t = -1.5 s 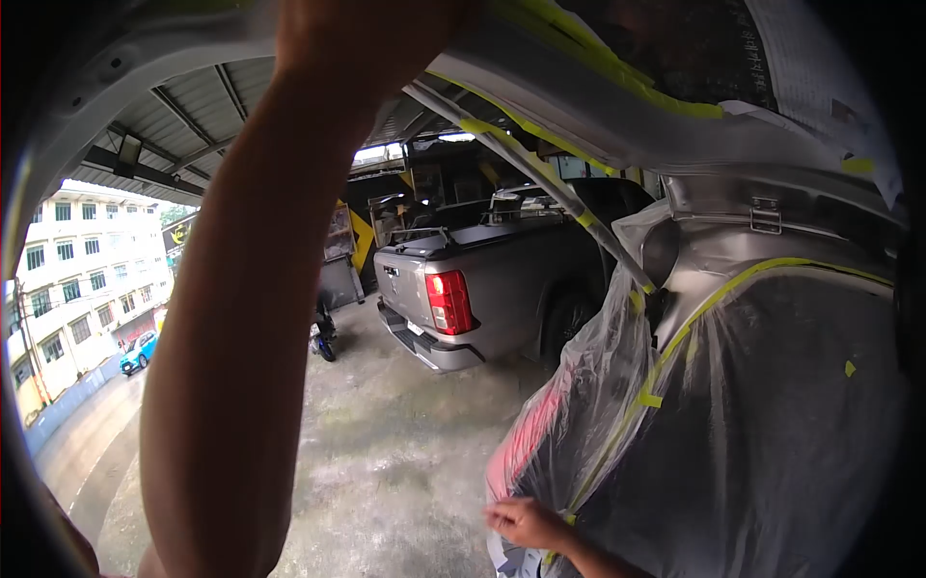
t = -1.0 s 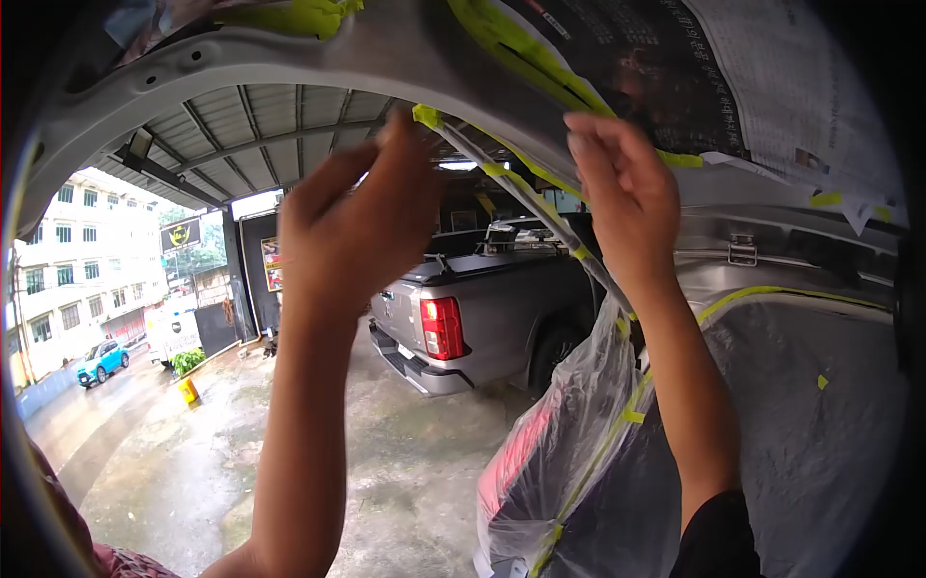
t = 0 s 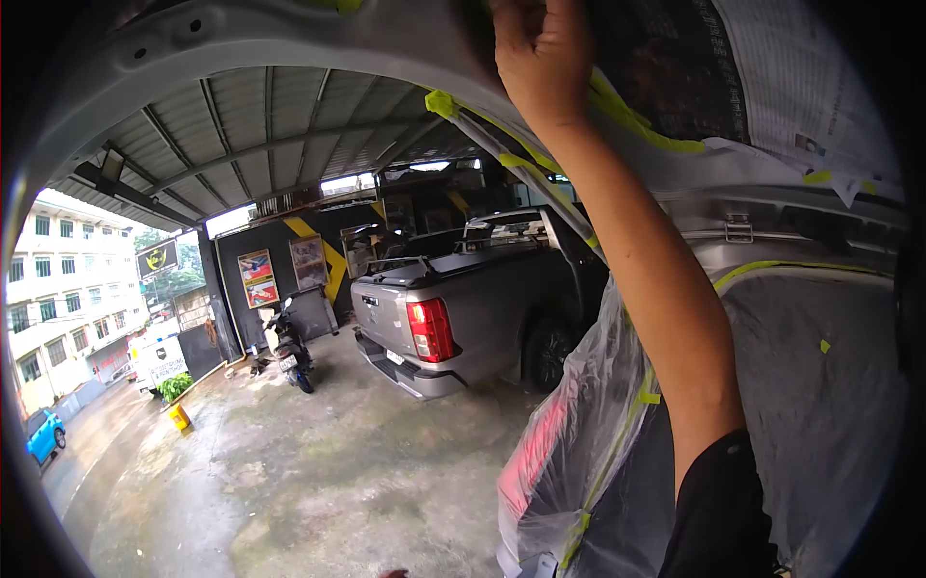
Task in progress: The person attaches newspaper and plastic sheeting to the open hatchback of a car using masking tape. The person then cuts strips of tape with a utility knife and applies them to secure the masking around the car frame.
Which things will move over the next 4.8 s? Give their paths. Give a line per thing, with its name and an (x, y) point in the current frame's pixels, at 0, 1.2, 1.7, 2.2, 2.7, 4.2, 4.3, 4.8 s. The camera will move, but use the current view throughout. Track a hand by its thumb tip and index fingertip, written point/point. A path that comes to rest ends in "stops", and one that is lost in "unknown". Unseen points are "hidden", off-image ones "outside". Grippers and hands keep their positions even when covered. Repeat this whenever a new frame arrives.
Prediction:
yellow-green masking tape strip: hidden outside outside (494, 3) (491, 5) (504, 22) (505, 29) (530, 37)

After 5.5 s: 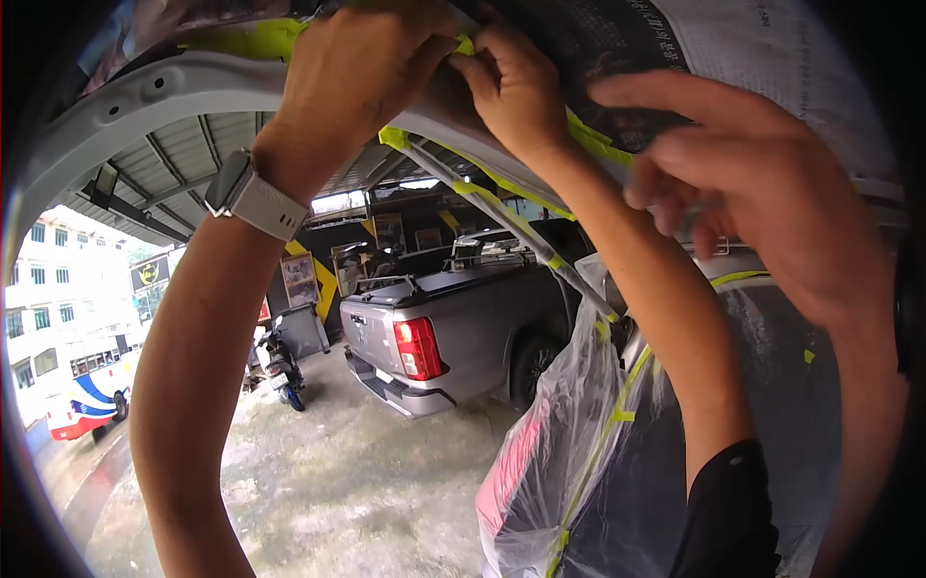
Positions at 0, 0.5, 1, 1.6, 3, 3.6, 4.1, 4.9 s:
yellow-green masking tape strip: (463, 45) (472, 50) (470, 53) hidden (430, 36) (465, 45) (477, 69) (422, 1)
left hand: (435, 41)/(438, 24) (408, 35)/(419, 8) (380, 93)/(379, 35) (391, 94)/(402, 20) (437, 139)/(413, 78) (445, 142)/(421, 78) (432, 96)/(416, 57) (391, 27)/outside
right hand: (490, 69)/(493, 61) (486, 59)/(482, 54) (474, 3)/(476, 8) outside (435, 11)/(437, 9) (462, 19)/(465, 19) (502, 66)/(488, 27) (427, 17)/(435, 11)

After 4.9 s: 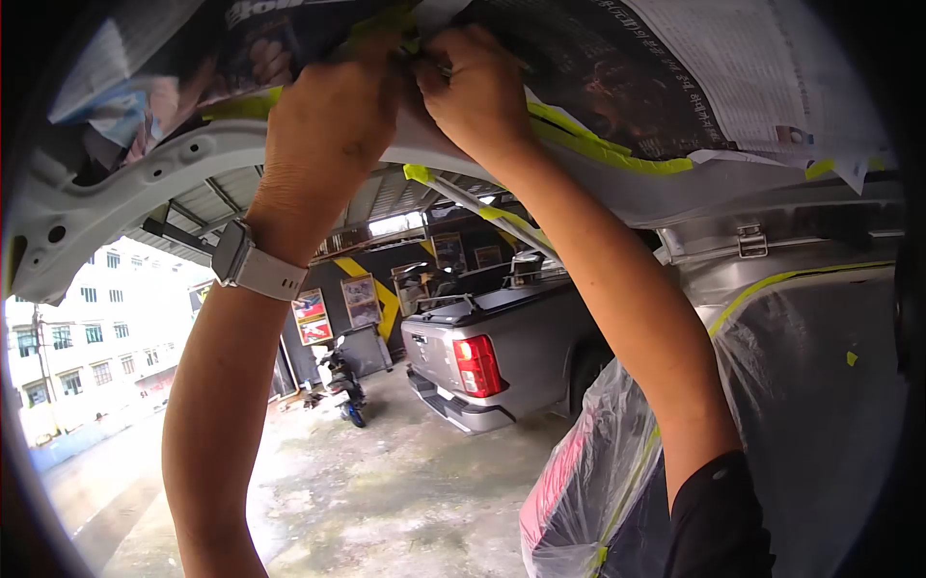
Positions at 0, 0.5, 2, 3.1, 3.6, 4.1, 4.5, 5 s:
yellow-green masking tape strip: (411, 46) hidden (497, 101) (497, 116) stops
left hand: (386, 78)/(394, 33) (414, 47)/(417, 33) (441, 81)/(460, 65) (451, 86)/(454, 82) (449, 90)/(461, 78) (449, 84)/(458, 68) (442, 93)/(464, 68) (470, 99)/(492, 80)
right hand: (422, 59)/(428, 51) (423, 60)/(434, 55) (513, 122)/(521, 119) (500, 91)/(501, 82) (496, 86)/(502, 85) (500, 88)/(508, 86) (506, 100)/(503, 80) (518, 97)/(514, 82)

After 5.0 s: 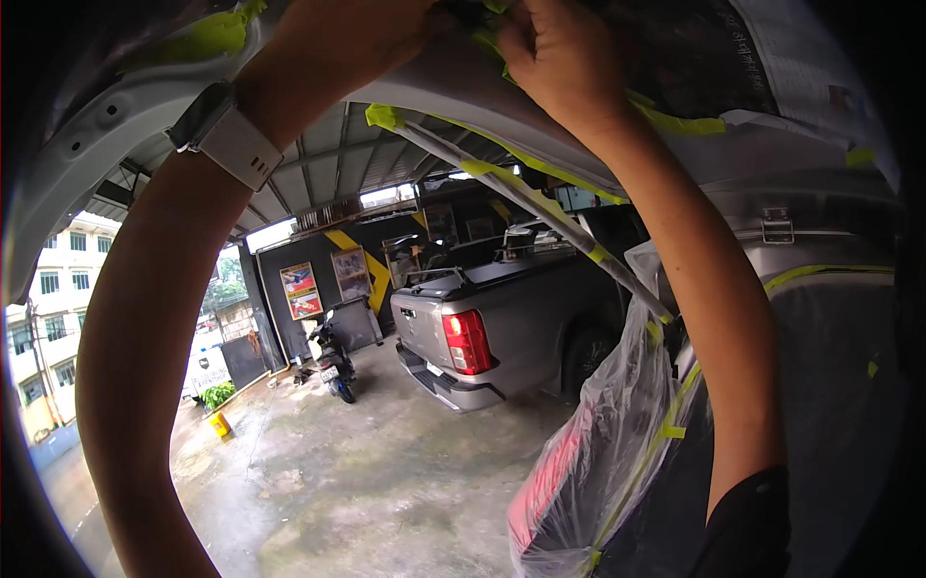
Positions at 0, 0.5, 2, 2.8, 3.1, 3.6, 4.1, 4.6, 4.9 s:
yellow-green masking tape strip: (491, 39) (494, 37) (495, 28) (490, 30) (492, 27) (495, 19) (486, 26) stops
left hand: (446, 12)/outside (450, 3)/outside outside outside outside outside (461, 5)/outside (463, 8)/outside (452, 2)/outside

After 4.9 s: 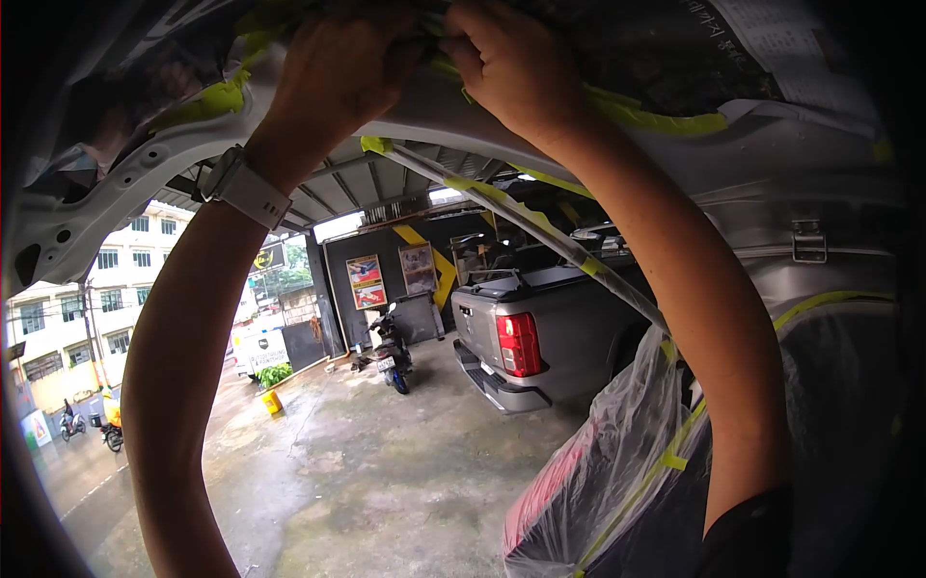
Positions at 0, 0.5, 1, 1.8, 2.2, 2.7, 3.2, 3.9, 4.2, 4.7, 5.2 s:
yellow-green masking tape strip: (440, 58) (443, 59) (445, 64) (449, 62) (453, 63) (454, 67) (457, 73) (459, 71) hidden hidden hidden
left hand: (394, 45)/(392, 41) (407, 47)/(402, 39) (403, 49)/(404, 39) (417, 51)/(415, 44) (416, 46)/(422, 36) (415, 49)/(410, 39) (408, 46)/(406, 39) (329, 85)/(341, 69) (296, 129)/(297, 102) (320, 107)/(328, 52) (312, 109)/(315, 56)
right hand: (456, 38)/(461, 22) (454, 39)/(462, 24) (460, 40)/(466, 26) (463, 47)/(466, 29) (467, 48)/(465, 22) (466, 49)/(470, 29) (468, 44)/(473, 29) (452, 50)/(459, 26) (395, 53)/(416, 32) (386, 47)/(399, 39) (374, 23)/(384, 14)

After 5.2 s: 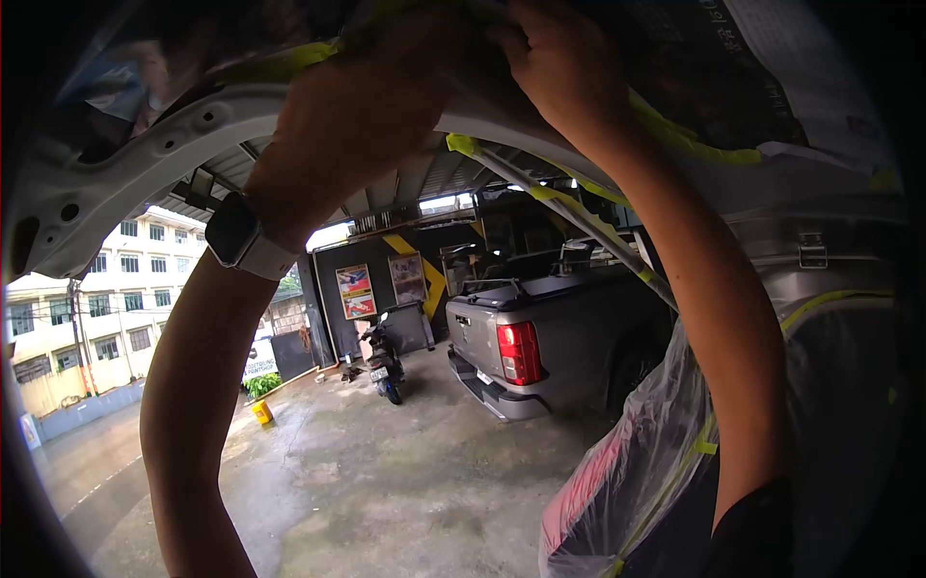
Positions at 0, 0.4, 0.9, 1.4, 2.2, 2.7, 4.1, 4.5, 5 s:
left hand: (424, 96)/(442, 41) (420, 80)/(440, 23) (425, 77)/(436, 22) (440, 74)/(459, 32) (453, 71)/(462, 38) (452, 73)/(465, 46) (527, 115)/(531, 53) (514, 109)/(521, 63) (516, 118)/(521, 56)
right hand: (505, 25)/(518, 20) (495, 25)/(511, 19) (485, 17)/(489, 10) (491, 5)/outside (540, 62)/(544, 45) (545, 41)/(544, 34) (567, 66)/(547, 47) (558, 50)/(535, 30) (536, 28)/(523, 12)

